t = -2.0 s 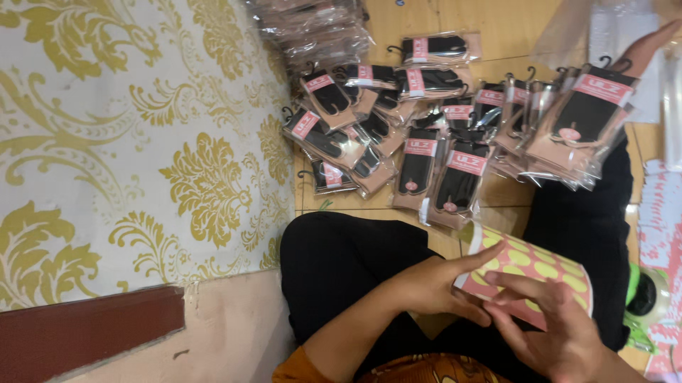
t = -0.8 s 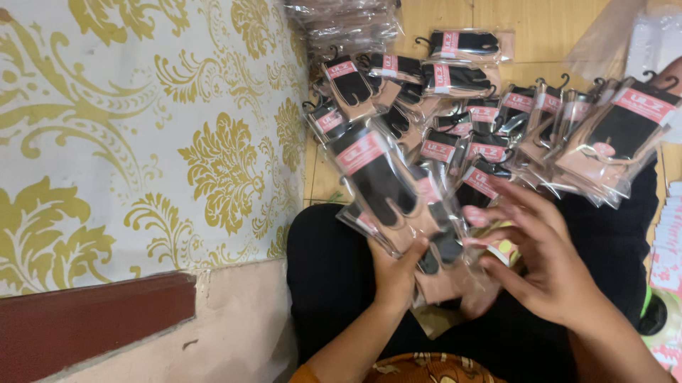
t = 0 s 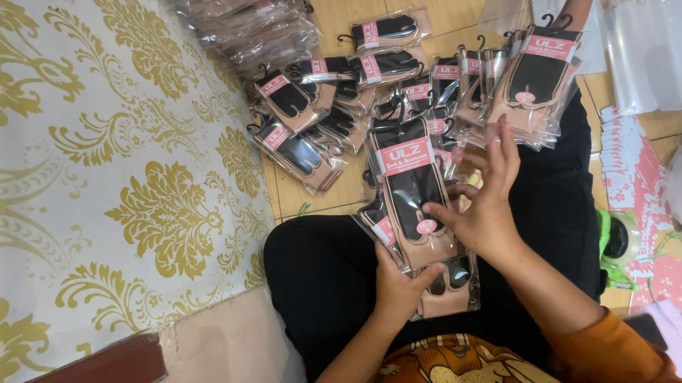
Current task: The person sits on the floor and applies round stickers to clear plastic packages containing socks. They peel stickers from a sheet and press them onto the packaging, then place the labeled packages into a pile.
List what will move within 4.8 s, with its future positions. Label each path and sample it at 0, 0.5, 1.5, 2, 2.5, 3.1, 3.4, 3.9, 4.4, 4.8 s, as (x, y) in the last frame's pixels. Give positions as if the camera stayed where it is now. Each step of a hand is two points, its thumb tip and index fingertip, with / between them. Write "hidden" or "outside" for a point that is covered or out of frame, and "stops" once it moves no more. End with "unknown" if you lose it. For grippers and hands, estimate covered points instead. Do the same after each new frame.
pink sticker sheet with empty yellow ovals: (459, 192) (459, 192) (459, 192) (459, 192) (459, 192) (470, 204) (472, 206) (475, 208) (558, 224) (617, 259)
clear packet of black and beige socks: (413, 194) (432, 159) (432, 159) hidden hidden hidden hidden hidden hidden hidden
clear packet of black and beige socks: (448, 279) (388, 211) (388, 174) (388, 174) (388, 174) (388, 174) (388, 174) (388, 174) hidden hidden
clear packet of black and beige socks: (380, 229) (333, 201) (348, 192) (421, 199) (421, 185) stops
clear packet of black and beige socks: (286, 101) (286, 101) (286, 101) (286, 101) (288, 94) (437, 132) (471, 142) (395, 158) stops
left hand: (441, 265)/(398, 232) (383, 225)/(327, 205) (346, 198)/(320, 181) (419, 198)/(390, 164) (294, 119)/(280, 139) (426, 211)/(426, 184) (453, 232)/(455, 202) (414, 219)/(410, 179) (491, 231)/(446, 176) (493, 266)/(483, 210)
right hand: (426, 207)/(483, 144) (424, 229)/(415, 178) (443, 200)/(449, 158) (448, 234)/(445, 187) (464, 196)/(464, 192) (468, 181)/(474, 156) (479, 205)/(510, 188) (478, 186)/(492, 171) (568, 206)/(571, 204) (603, 292)/(595, 246)

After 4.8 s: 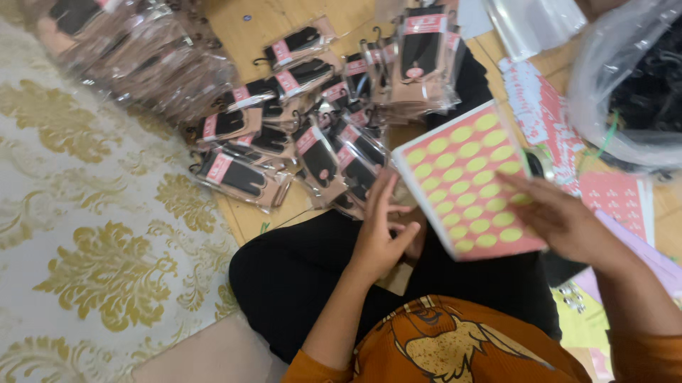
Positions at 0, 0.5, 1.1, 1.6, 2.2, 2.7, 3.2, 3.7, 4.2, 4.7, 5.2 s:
pink sticker sheet with empty yellow ovals: (474, 183) outside outside outside outside outside outside hidden hidden hidden hidden
pink sheet of logo stickers: (615, 204) (615, 204) (615, 204) (610, 183) (646, 194) (628, 159) (466, 222) (472, 212) (436, 250) (406, 241) (404, 221)
left hand: (417, 224)/(393, 177) (381, 228)/(365, 199) (385, 230)/(374, 206) (387, 225)/(376, 206) (386, 224)/(378, 205) (416, 205)/(418, 190) (430, 190)/(436, 173) (428, 249)/(444, 251) (404, 220)/(398, 219) (363, 208)/(364, 206) (326, 187)/(345, 194)
right hand: (516, 214)/(498, 177) outside outside (620, 200)/(656, 203) outside (595, 199)/(580, 198) (490, 185)/(491, 157) (550, 247)/(528, 234) (447, 198)/(445, 201) (383, 198)/(372, 191) (351, 198)/(337, 186)

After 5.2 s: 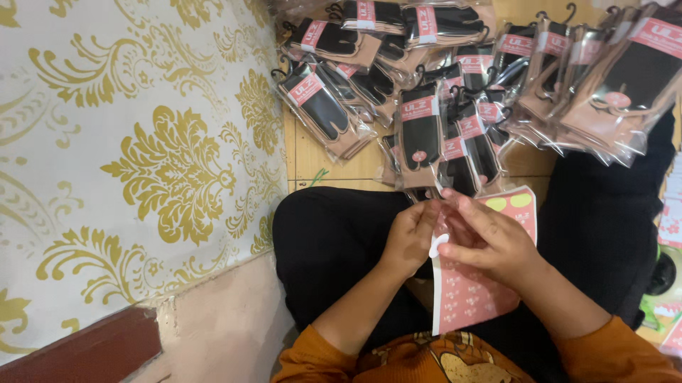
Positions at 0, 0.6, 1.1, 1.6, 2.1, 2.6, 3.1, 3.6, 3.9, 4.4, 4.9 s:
pink sheet of logo stickers: (485, 264) (422, 217) (422, 233) stops
clear packet of black and beige socks: (322, 110) (324, 100) (440, 96) (457, 155) (457, 155) hidden hidden hidden hidden hidden hidden
clear packet of black and beige socks: hidden hidden (316, 69) (316, 84) (317, 82) (403, 76) (511, 116) (464, 134) (473, 127) (599, 112) (500, 164)
clear packet of black and beige socks: hidden hidden (322, 109) (323, 119) (351, 121) (405, 108) (481, 140) (430, 109) (430, 109) (455, 157) (461, 153)
left hand: (437, 194)/(451, 212) (330, 105)/(317, 107) (417, 120)/(407, 99) (336, 87)/(316, 107) (326, 88)/(301, 95) (403, 101)/(390, 86) (482, 132)/(477, 126) (447, 123)/(457, 96) (454, 124)/(459, 99) (448, 123)/(467, 121) (486, 137)/(488, 131)
right hand: (464, 227)/(481, 225) (423, 172)/(437, 121) (453, 150)/(478, 114) (538, 167)/(556, 147) (516, 167)/(523, 145) (442, 152)/(463, 133) (514, 161)/(520, 125) (471, 192)/(477, 167) (474, 188)/(480, 171) (628, 153)/outside (520, 208)/(506, 187)

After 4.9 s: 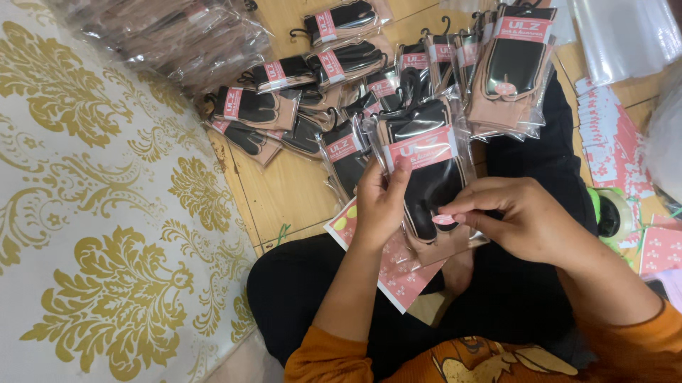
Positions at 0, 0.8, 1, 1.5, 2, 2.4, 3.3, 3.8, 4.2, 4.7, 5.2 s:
pink sheet of logo stickers: (392, 261) (392, 261) (389, 246) (414, 308) (431, 317) (446, 303) (430, 310) (410, 222) (417, 217) (429, 254) (429, 254)
clear packet of black and beige socks: (428, 181) (437, 152) (441, 148) (441, 148) (441, 148) (441, 148) (441, 148) (441, 148) (441, 148) hidden hidden
clear packet of black and beige socks: (400, 172) (407, 162) (409, 160) (409, 160) (409, 160) (409, 160) (409, 160) (409, 160) (409, 160) hidden hidden
clear packet of black and beige socks: (254, 109) (254, 109) (254, 109) (254, 109) (254, 109) (254, 109) (254, 109) (254, 109) (254, 98) (236, 93) (376, 118)
clear packet of black and beige socks: (244, 138) (244, 138) (244, 138) (244, 138) (244, 138) (244, 138) (244, 138) (244, 138) (243, 133) (287, 165) (398, 242)
clear packet of black and beige socks: (302, 133) (302, 133) (302, 133) (302, 133) (302, 133) (302, 133) (302, 133) (302, 133) (302, 133) (298, 184) (390, 261)
left hand: (406, 162)/(408, 154) (407, 153)/(373, 129) (359, 211)/(319, 186) (377, 309)/(333, 240) (388, 339)/(371, 302) (399, 359)/(409, 365) (396, 268)/(397, 275) (309, 173)/(303, 175) (276, 109)/(279, 132) (271, 137)/(259, 135) (401, 204)/(383, 184)
right hand: (459, 217)/(439, 201) (457, 221)/(461, 196) (462, 220)/(451, 191) (433, 286)/(431, 222) (485, 324)/(475, 276) (535, 353)/(512, 332) (412, 275)/(427, 260) (399, 200)/(398, 181) (414, 180)/(419, 138) (389, 163)/(382, 123) (409, 175)/(430, 139)

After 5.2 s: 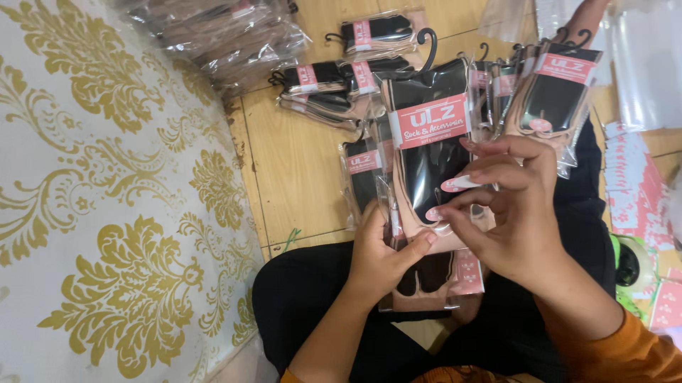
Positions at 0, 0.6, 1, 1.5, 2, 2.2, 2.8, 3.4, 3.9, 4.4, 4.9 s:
pink sheet of logo stickers: (464, 273) (464, 273) (464, 273) (464, 273) (464, 273) (464, 273) (464, 273) (464, 273) (464, 273) (442, 281) (472, 360)
clear packet of black and beige socks: (435, 154) (477, 212) (477, 212) hidden hidden hidden hidden hidden hidden hidden hidden
clear packet of black and beige socks: (424, 271) (378, 186) (392, 240) (454, 208) hidden hidden hidden hidden hidden (433, 203) (433, 203)
clear packet of black and beige socks: (410, 287) (391, 267) (334, 164) (382, 159) (463, 193) (474, 195) hidden hidden hidden (515, 234) (515, 234)
clear packet of black and beige socks: (384, 72) (384, 72) (384, 72) (384, 72) (384, 72) (384, 72) (380, 71) (342, 199) (463, 239) (465, 181) (465, 181)
left hand: (430, 233)/(413, 209) (398, 222)/(383, 229) (338, 212)/(343, 235) (408, 215)/(410, 213) (477, 268)/(447, 246) (487, 265)/(457, 244) (452, 243)/(443, 200) (359, 217)/(352, 201) (450, 255)/(444, 212) (410, 203)/(364, 182) (413, 313)/(354, 261)
right hand: (444, 206)/(476, 177) (461, 230)/(464, 203) (440, 265)/(435, 253) (478, 245)/(506, 225) (495, 243)/(528, 225) (496, 247)/(538, 224) (374, 103)/(351, 59) (402, 242)/(395, 222) (537, 312)/(527, 285) (462, 301)/(460, 287) outside

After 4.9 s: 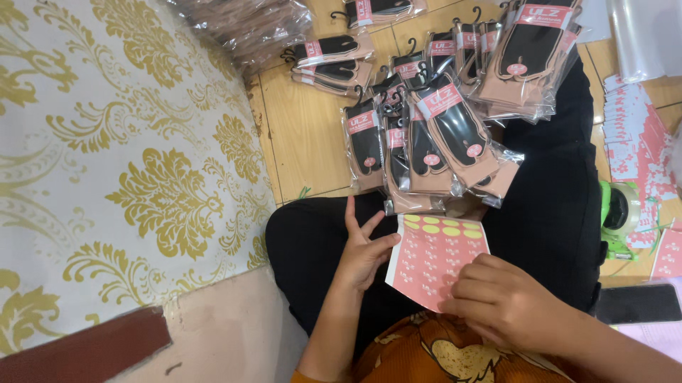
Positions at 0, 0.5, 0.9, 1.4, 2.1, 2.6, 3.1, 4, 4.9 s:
pink sheet of logo stickers: (439, 261) (487, 252) (498, 258) (471, 267) (443, 232) (426, 178) (421, 179) (472, 207) (448, 144)
bunch of clear sock packets: (332, 61) (332, 61) (332, 61) (332, 61) (332, 61) (331, 55) (327, 52) (402, 238) (397, 190)
left hand: (397, 237)/(349, 200) (435, 270)/(442, 215) (436, 263)/(447, 262) (445, 257)/(434, 255) (392, 180)/(404, 204) (326, 61)/(296, 88) (331, 58)/(292, 70) (390, 235)/(424, 165) (379, 188)/(371, 155)
right hand: (456, 310)/(442, 306) (548, 280)/(554, 207) (556, 285)/(545, 264) (523, 253)/(527, 246) (430, 245)/(428, 192) (425, 149)/(410, 143) (466, 140)/(453, 117) (439, 188)/(457, 198) (436, 196)/(450, 154)

